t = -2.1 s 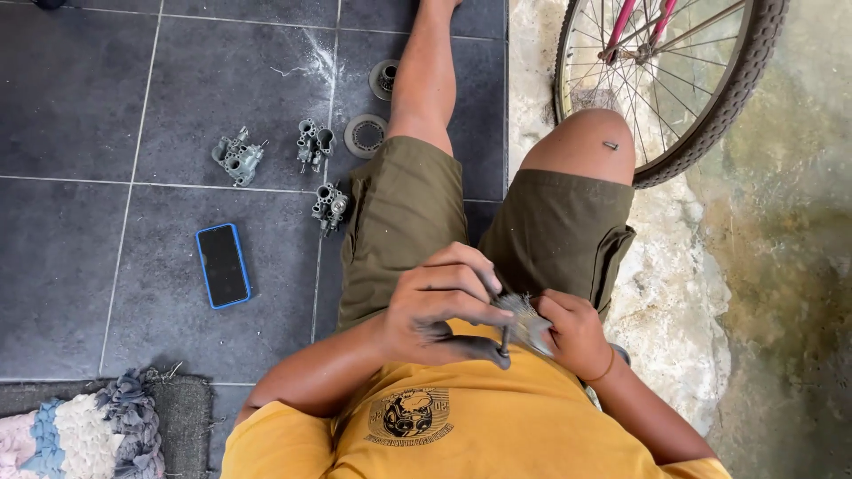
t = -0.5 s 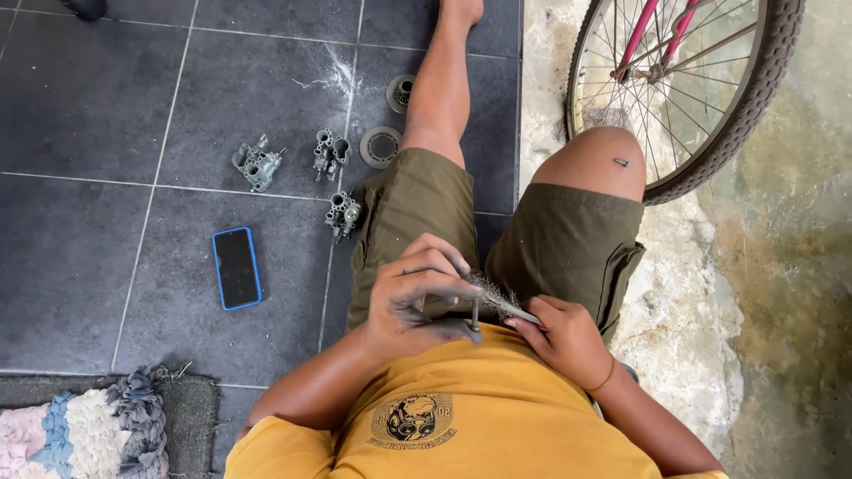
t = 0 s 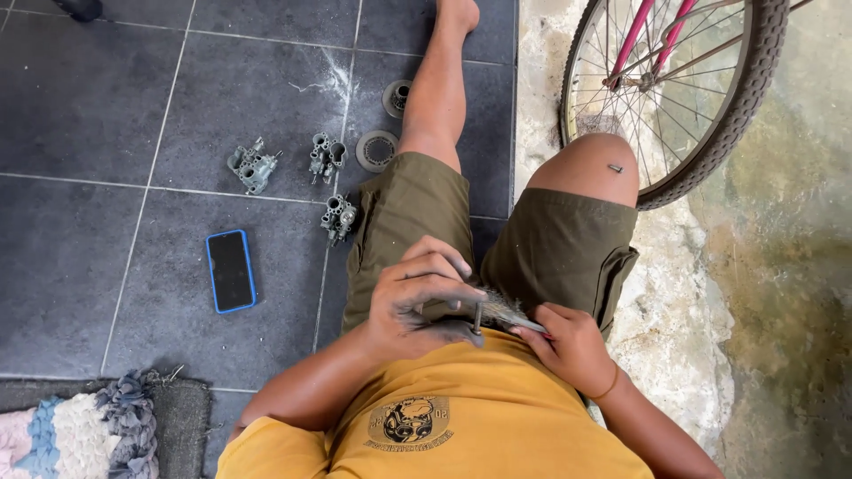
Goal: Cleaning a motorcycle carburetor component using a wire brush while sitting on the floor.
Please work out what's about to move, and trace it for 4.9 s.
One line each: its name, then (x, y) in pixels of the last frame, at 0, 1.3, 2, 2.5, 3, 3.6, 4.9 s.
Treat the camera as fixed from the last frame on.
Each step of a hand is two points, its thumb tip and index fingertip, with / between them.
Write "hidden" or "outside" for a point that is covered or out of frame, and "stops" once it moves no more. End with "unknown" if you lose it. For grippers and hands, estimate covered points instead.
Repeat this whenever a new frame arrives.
wire brush with red handle: (511, 315) (574, 331) (566, 307) (569, 296) (550, 295) (563, 301) (535, 304)
small thin metal rod: (478, 317) (533, 317) (524, 300) (519, 297) (506, 294) (508, 293) (508, 305)
left hand: (483, 342)/(479, 297) (536, 334)/(531, 299) (526, 318)/(528, 279) (522, 317)/(523, 278) (511, 317)/(513, 275) (509, 323)/(509, 273) (506, 334)/(509, 286)
right hand: (517, 330)/(534, 328) (537, 317)/(535, 316) (522, 311)/(529, 308) (524, 306)/(539, 306) (500, 307)/(532, 319) (519, 309)/(527, 309) (513, 313)/(534, 324)

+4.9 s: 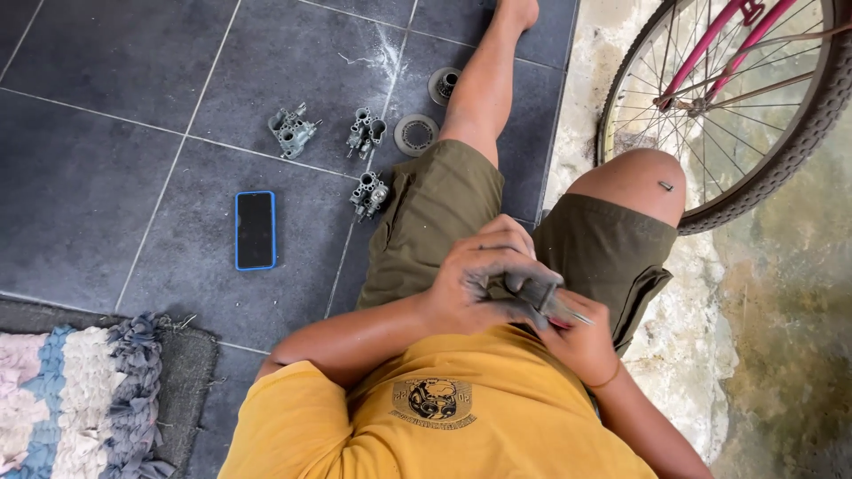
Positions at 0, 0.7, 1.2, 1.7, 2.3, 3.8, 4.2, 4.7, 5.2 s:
wire brush with red handle: (551, 305) (557, 300) (566, 299) (579, 293) (592, 313) (632, 325) (587, 302) (583, 302) (575, 301)
small thin metal rod: (546, 298) (521, 277) (532, 283) stops
left hand: (542, 326)/(548, 279) (521, 310)/(522, 257) (532, 312)/(531, 264) stops
right hand: (528, 311)/(547, 324) (528, 310)/(540, 314) (529, 308)/(542, 308) (543, 301)/(559, 297) (544, 310)/(560, 307) (566, 310)/(579, 314) (542, 310)/(559, 312) (537, 307)/(552, 308) (532, 306)/(549, 312)

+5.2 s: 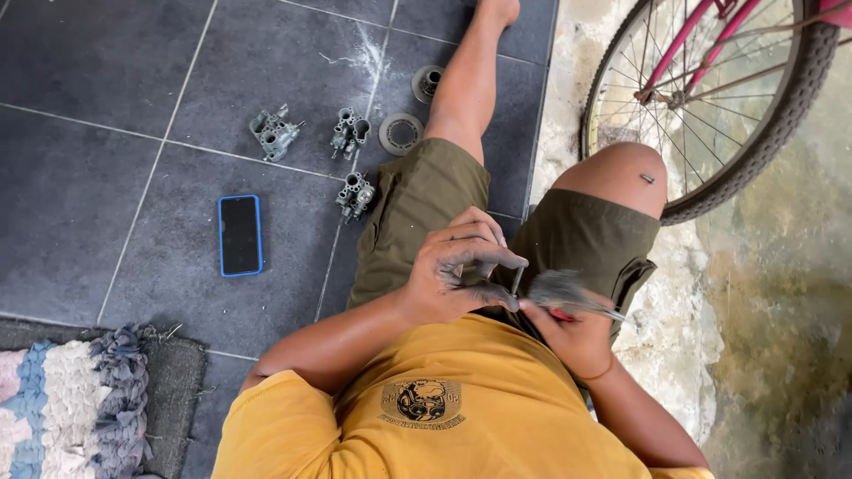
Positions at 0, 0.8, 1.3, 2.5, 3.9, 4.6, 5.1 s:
wire brush with red handle: (566, 297) (588, 265) (547, 287) (605, 303) (554, 272) (532, 270) (527, 248)
small thin metal rod: (515, 281) (498, 272) hidden (518, 277) (520, 268) (509, 261) (491, 261)
left hand: (520, 309)/(517, 266) (504, 302)/(500, 254) (528, 302)/(526, 262) (520, 304)/(519, 260) (528, 293)/(522, 251) (517, 292)/(512, 245) (499, 283)/(494, 247)
right hand: (524, 303)/(541, 309) (558, 281)/(591, 293) (506, 295)/(522, 284) (525, 290)/(550, 298) (501, 272)/(517, 278) (488, 279)/(514, 300) (488, 274)/(518, 286)

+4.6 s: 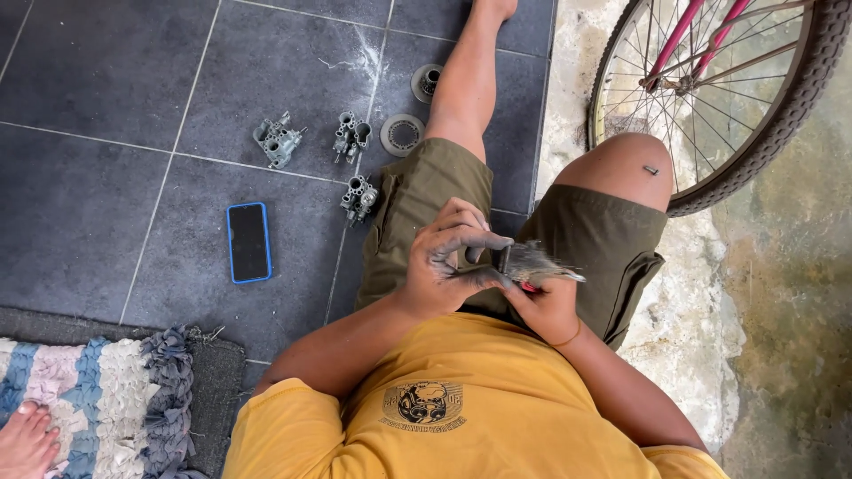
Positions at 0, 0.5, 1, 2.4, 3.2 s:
wire brush with red handle: (535, 267) (531, 245) (554, 218) (557, 221) (555, 302)
small thin metal rod: (505, 259) (489, 260) (416, 236) hidden hidden
left hand: (513, 290)/(508, 243) (497, 281)/(492, 245) (423, 244)/(419, 227) (369, 219)/(331, 188) (369, 227)/(337, 195)
right hand: (491, 277)/(519, 297) (492, 272)/(523, 284) (538, 240)/(536, 242) (532, 246)/(530, 243) (580, 329)/(578, 300)

